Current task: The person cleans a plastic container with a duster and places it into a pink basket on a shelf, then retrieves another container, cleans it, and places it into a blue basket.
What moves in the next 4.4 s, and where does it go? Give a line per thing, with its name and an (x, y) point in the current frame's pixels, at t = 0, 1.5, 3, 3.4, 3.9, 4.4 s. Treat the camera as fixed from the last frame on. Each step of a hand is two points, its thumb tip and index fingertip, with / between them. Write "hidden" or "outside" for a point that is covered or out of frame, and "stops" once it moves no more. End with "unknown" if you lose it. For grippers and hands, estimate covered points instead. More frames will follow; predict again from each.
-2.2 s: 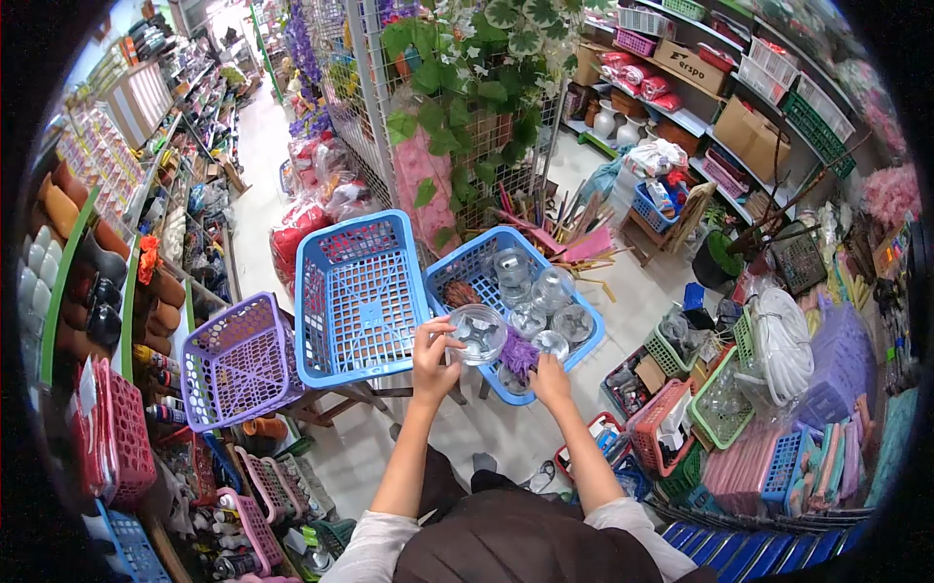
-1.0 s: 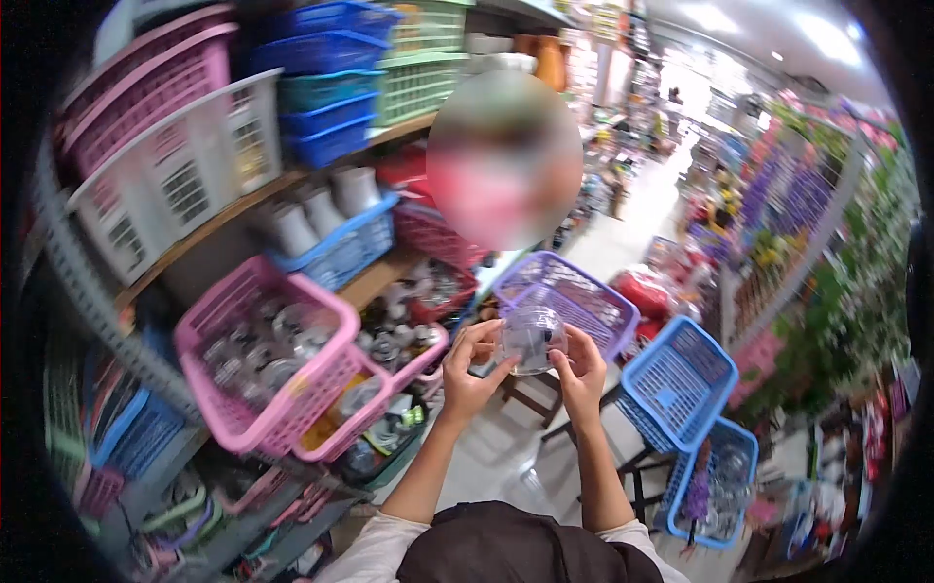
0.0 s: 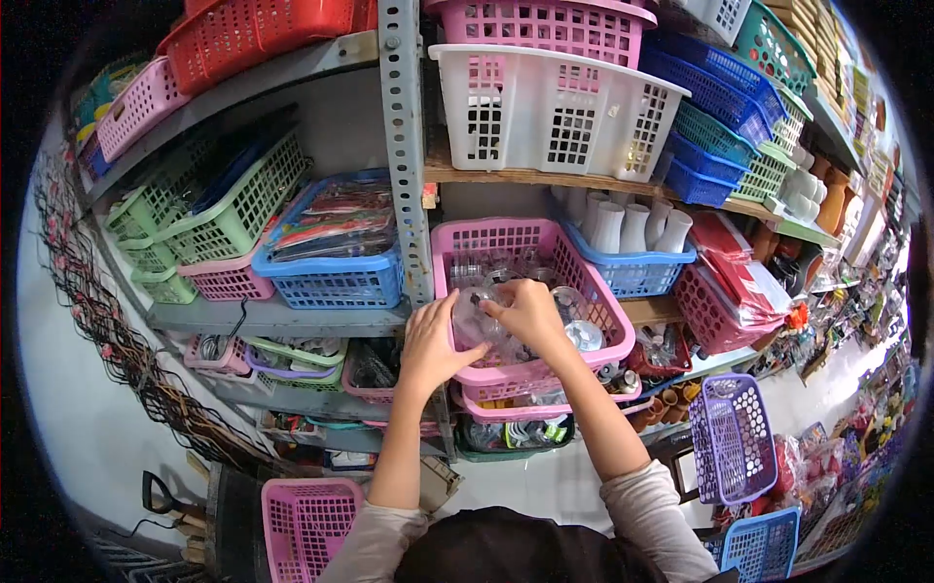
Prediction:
clear round plastic container: (479, 316) (480, 330) (561, 316) hidden hidden hidden
left hand: (483, 347)/(453, 293) (468, 347)/(457, 322) (731, 492)/(749, 479) outside unknown
right hand: (484, 302)/(504, 287) (498, 333)/(491, 315) (736, 495)/(747, 485) outside outside outside

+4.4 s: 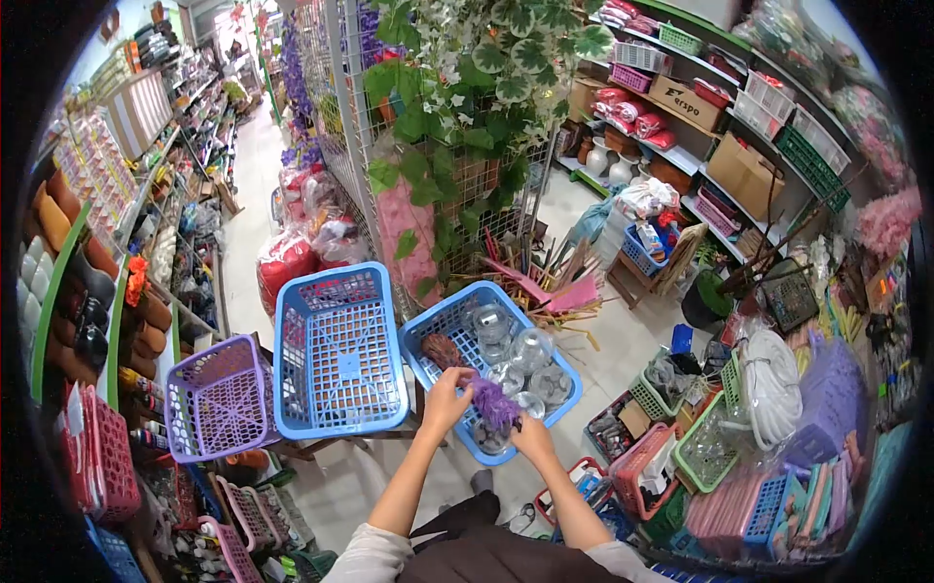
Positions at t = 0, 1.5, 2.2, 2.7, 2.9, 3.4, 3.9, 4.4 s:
purple and brown feather duster: (480, 389) (509, 340) (503, 394) (512, 407) (489, 422) (492, 374) (504, 361) (468, 378)
clear round plastic container: hidden (442, 360) (428, 383) (398, 394) (387, 402) (398, 353) (410, 334) hidden
left hand: (471, 387)/(469, 373) (459, 358)/(453, 360) (419, 383)/(424, 371) (378, 402)/(386, 382) (376, 395)/(383, 375) (384, 346)/(395, 331) (387, 331)/(401, 322) (378, 334)/(391, 322)
right hand: (513, 428)/(520, 417) (541, 407)/(547, 399) (569, 472)/(576, 461) (600, 485)/(604, 478) (594, 491)/(598, 480) (585, 466)/(588, 452) (579, 453)/(587, 442) (555, 464)/(563, 451)

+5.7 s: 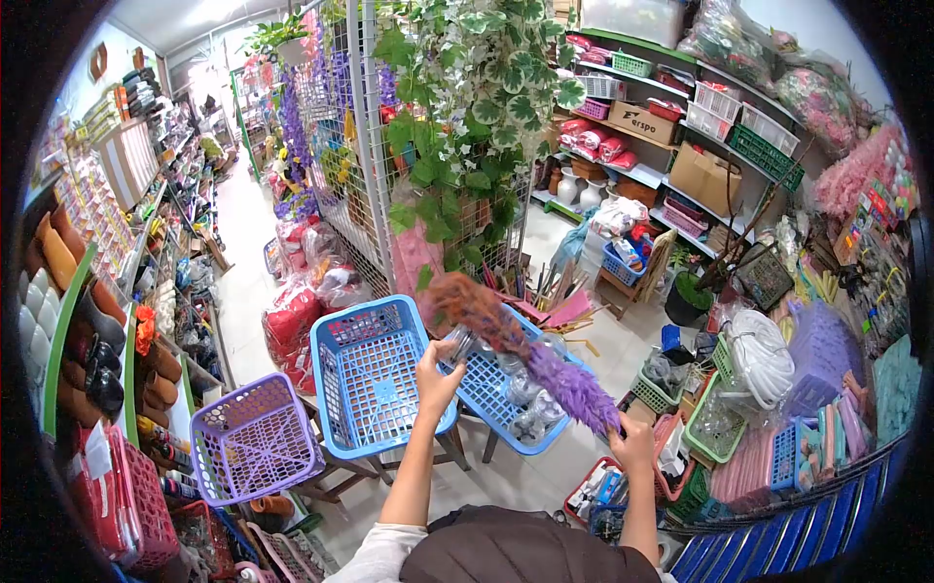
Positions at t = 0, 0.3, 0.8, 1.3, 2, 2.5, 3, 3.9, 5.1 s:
purple and brown feather duster: (528, 354) (522, 359) (507, 377) (523, 357) (522, 354) (514, 353) (493, 379) (484, 375) (516, 377)
clear round plastic container: (457, 347) (455, 354) (445, 369) (462, 357) (461, 352) (462, 356) (433, 368) (438, 365) (436, 359)
left hand: (463, 361)/(451, 344) (463, 365)/(449, 341) (465, 364)/(448, 355) (473, 367)/(462, 349) (477, 364)/(457, 333) (446, 358)/(459, 336) (418, 348)/(442, 332) (425, 351)/(446, 328) (396, 343)/(443, 332)
right hand: (605, 429)/(611, 420) (602, 433)/(608, 424) (600, 434)/(605, 423) (597, 430)/(604, 420) (594, 431)/(600, 423) (586, 430)/(590, 421) (573, 445)/(579, 435) (561, 445)/(565, 436) (616, 439)/(619, 427)

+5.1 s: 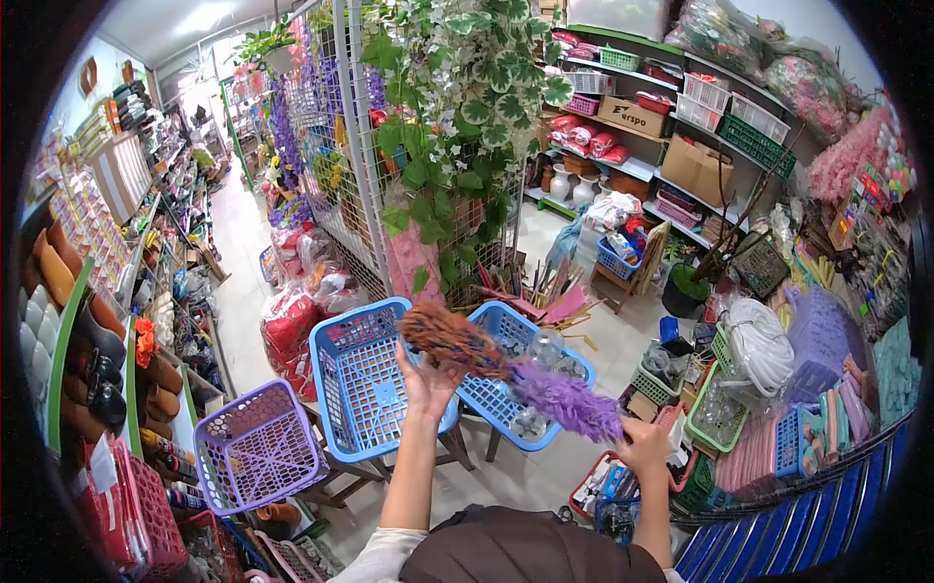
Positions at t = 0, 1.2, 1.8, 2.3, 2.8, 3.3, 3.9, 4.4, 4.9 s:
purple and brown feather duster: (512, 373) (473, 359) (473, 376) (466, 385) stops
clear round plastic container: (433, 359) (449, 373) (448, 387) (461, 387) (477, 409) (338, 543) hidden hidden hidden
left hand: (393, 344)/(439, 332) (421, 371)/(457, 361) (421, 383)/(457, 372) (437, 383)/(468, 372) (487, 421)/(467, 384) (377, 539)/(308, 521) unknown
right hand: (616, 431)/(619, 419) (515, 401)/(517, 391) (515, 425)/(512, 403) (512, 390)/(512, 381) (477, 405)/(477, 375) (340, 538)/(324, 505) outside unknown

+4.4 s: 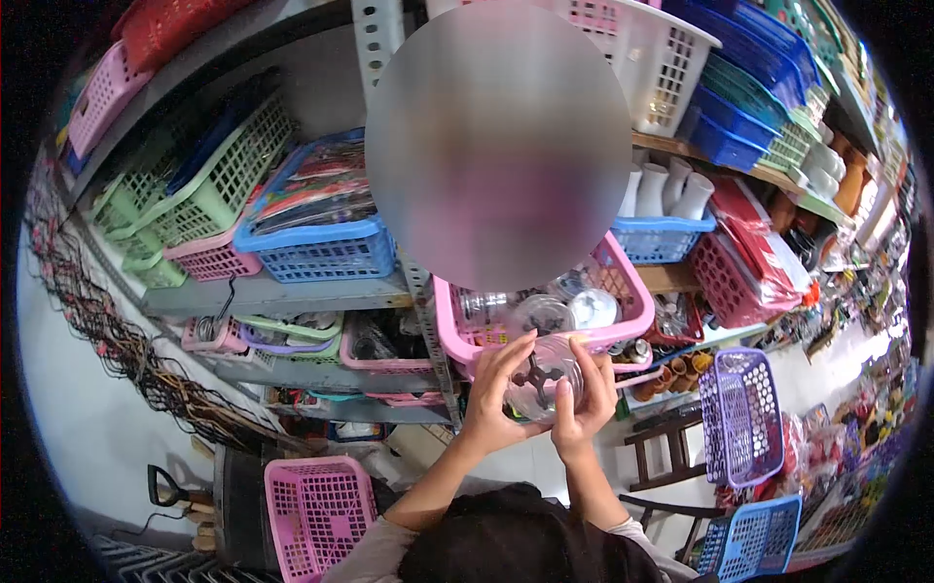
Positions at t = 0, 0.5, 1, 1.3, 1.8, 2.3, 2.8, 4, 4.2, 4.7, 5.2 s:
clear round plastic container: (543, 379) (538, 265) (538, 193) (537, 197) (535, 205) (538, 215) (553, 212) hidden hidden hidden hidden
left hand: (557, 414)/(532, 342) (545, 307)/(531, 218) (542, 223)/(519, 160) (537, 226)/(523, 168) (523, 217)/(521, 186) (535, 225)/(528, 205) (552, 283)/(555, 248) (757, 564)/(769, 558) outside outside outside
right hand: (563, 380)/(575, 342) (561, 261)/(563, 236) (549, 183)/(549, 178) (543, 189)/(544, 182) (548, 209)/(553, 203) (546, 219)/(542, 213) (561, 262)/(554, 234) (754, 572)/(770, 561) outside outside outside

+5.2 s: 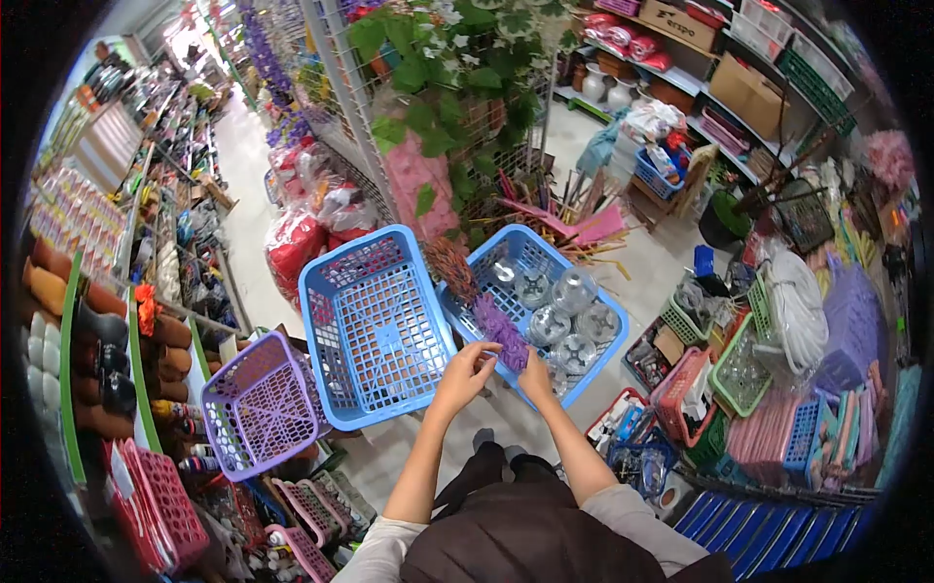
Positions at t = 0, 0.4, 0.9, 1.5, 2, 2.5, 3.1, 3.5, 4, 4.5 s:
purple and brown feather duster: (482, 306) (555, 298) (593, 325) (588, 323) (594, 324) (577, 313) (572, 299) (555, 316) (555, 305) (561, 289)
clear round plastic container: (555, 379) (555, 379) (550, 382) (552, 375) (551, 356) (519, 301) (513, 302) (497, 315) stops
left hand: (495, 360)/(499, 348) (514, 367)/(522, 358) (551, 389)/(540, 363) (554, 384)/(543, 362) (551, 353)/(554, 346) (484, 280)/(507, 269) (480, 274)/(497, 250) (483, 278)/(498, 251) (511, 303)/(492, 279) (512, 313)/(493, 281)
right hand: (522, 368)/(527, 347) (586, 369)/(597, 352) (609, 401)/(620, 387) (616, 396)/(623, 382) (627, 399)/(636, 382) (638, 397)/(642, 379) (640, 385)/(645, 364) (636, 388)/(640, 369) (640, 389)/(645, 370) (649, 386)/(655, 363)

